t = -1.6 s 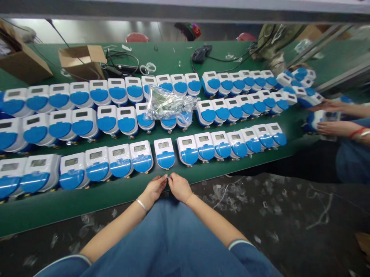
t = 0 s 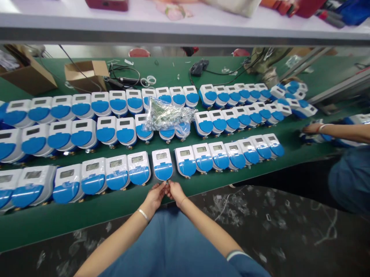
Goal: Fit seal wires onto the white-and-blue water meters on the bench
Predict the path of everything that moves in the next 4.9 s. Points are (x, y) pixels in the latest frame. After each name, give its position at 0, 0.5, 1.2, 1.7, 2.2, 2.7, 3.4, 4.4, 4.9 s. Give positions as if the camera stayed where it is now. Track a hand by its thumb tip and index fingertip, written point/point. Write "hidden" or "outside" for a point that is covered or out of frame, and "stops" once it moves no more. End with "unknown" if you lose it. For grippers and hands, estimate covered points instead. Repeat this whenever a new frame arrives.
green seal wire with clear seal: hidden hidden (188, 122) (165, 188) (146, 201) (143, 194) (141, 189) (140, 188) (134, 200)
left hand: (166, 183)/(163, 183) (167, 183)/(164, 181) (156, 192)/(154, 191) (166, 179)/(171, 182) (139, 209)/(146, 220) (141, 192)/(143, 188) (140, 189)/(141, 186) (141, 189)/(139, 192) (131, 195)/(132, 194)
right hand: (169, 182)/(168, 188) (170, 182)/(169, 189) (189, 125)/(189, 125) (168, 191)/(165, 189) (156, 185)/(154, 184) (143, 188)/(144, 189) (143, 186)/(143, 188) (140, 185)/(143, 186) (151, 202)/(154, 201)

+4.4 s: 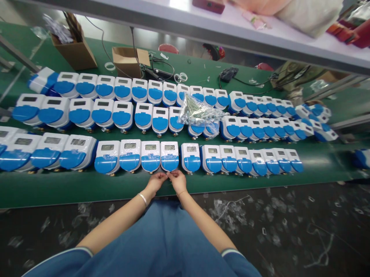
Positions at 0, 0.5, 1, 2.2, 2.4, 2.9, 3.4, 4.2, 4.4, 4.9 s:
green seal wire with clear seal: (168, 175) (163, 185) (164, 185) (167, 186) (168, 184) (169, 184) (169, 187) (170, 184) stops
left hand: (171, 176)/(167, 179) (162, 179)/(162, 178) (160, 185)/(162, 182) (164, 186)/(165, 186) (165, 183)/(166, 185) (168, 181)/(167, 184) (170, 182)/(168, 184) (171, 180)/(168, 183) stops
right hand: (168, 173)/(170, 174) (178, 189)/(179, 189) (171, 179)/(172, 180) (169, 178)/(170, 181) (168, 180)/(169, 183) (172, 185)/(172, 186) (174, 182)/(172, 189) (173, 182)/(173, 188) (172, 182)/(169, 189) (168, 184)/(174, 185)

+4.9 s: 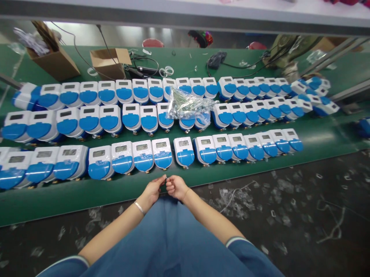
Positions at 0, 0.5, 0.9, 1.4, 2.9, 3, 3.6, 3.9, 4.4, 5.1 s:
green seal wire with clear seal: (166, 179) (166, 177) (166, 175) (166, 173) (165, 170) (164, 169) (167, 170) hidden hidden hidden
green seal wire with clear seal: hidden hidden hidden hidden hidden hidden (180, 173) (180, 173) (167, 193) (141, 201)
left hand: (167, 175)/(165, 178) (166, 173)/(165, 177) (166, 171)/(165, 174) (166, 170)/(165, 173) (165, 163)/(162, 159) (165, 160)/(162, 158) (167, 163)/(163, 160) (164, 185)/(161, 180) (158, 201)/(159, 196) (139, 205)/(140, 221)
right hand: (164, 180)/(170, 181) (168, 176)/(167, 181) (167, 173)/(166, 178) (168, 171)/(166, 176) (170, 167)/(168, 157) (171, 166)/(167, 156) (177, 191)/(172, 183) (177, 190)/(172, 189) (170, 191)/(169, 192) (158, 184)/(156, 180)

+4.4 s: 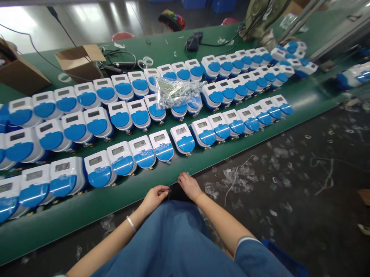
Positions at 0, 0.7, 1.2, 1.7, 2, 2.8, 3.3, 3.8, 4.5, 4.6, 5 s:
green seal wire with clear seal: (176, 183) (153, 196) (147, 175) (147, 173) (145, 173) (144, 180) (143, 183) stops
left hand: (169, 193)/(169, 189) (152, 201)/(156, 216) (151, 172)/(151, 169) (150, 171)/(150, 169) (151, 168)/(149, 168) (144, 180)/(145, 177) (148, 184)/(146, 179) stops
right hand: (179, 181)/(178, 182) (165, 176)/(162, 173) (152, 169)/(153, 170) (152, 168)/(152, 170) (150, 168)/(152, 170) (162, 183)/(163, 181) (152, 175)/(156, 173) (151, 174)/(154, 173) stops

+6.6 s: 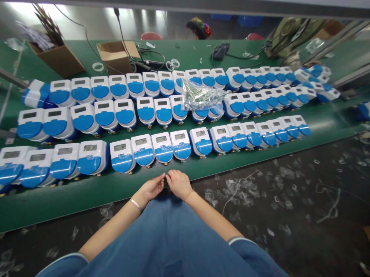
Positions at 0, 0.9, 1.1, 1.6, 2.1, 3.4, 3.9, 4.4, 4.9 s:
green seal wire with clear seal: (166, 176) (166, 179) (167, 177) (168, 174) (167, 171) (167, 167) hidden hidden hidden
green seal wire with clear seal: hidden hidden hidden hidden hidden hidden hidden (217, 99) (213, 132)
left hand: (164, 175)/(164, 176) (167, 175)/(166, 176) (167, 173)/(165, 176) (168, 171)/(166, 174) (168, 168)/(166, 172) (168, 164)/(167, 166) (171, 170)/(169, 170) (172, 163)/(169, 165) (193, 150)/(193, 151)

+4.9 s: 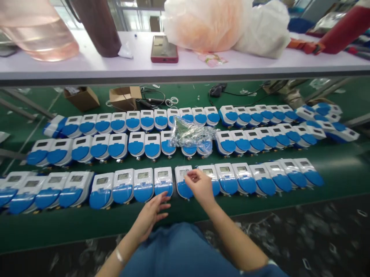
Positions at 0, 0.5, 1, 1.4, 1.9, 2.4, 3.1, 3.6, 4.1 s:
green seal wire with clear seal: (187, 178) (135, 219) (125, 214) (121, 209) (121, 208) (121, 208) (121, 208) (123, 206) (120, 216)
left hand: (161, 197)/(166, 195) (135, 219)/(136, 227) (119, 216)/(123, 214) (123, 206)/(123, 204) (122, 205)/(123, 205) (121, 206)/(123, 205) (121, 205)/(123, 204) (124, 205)/(124, 208) (113, 213)/(117, 215)
right hand: (185, 176)/(186, 175) (137, 220)/(134, 216) (126, 207)/(128, 207) (121, 207)/(121, 208) (122, 205)/(121, 208) (122, 206)/(120, 208) (122, 204)/(121, 207) (123, 204)/(125, 205) (136, 225)/(137, 225)

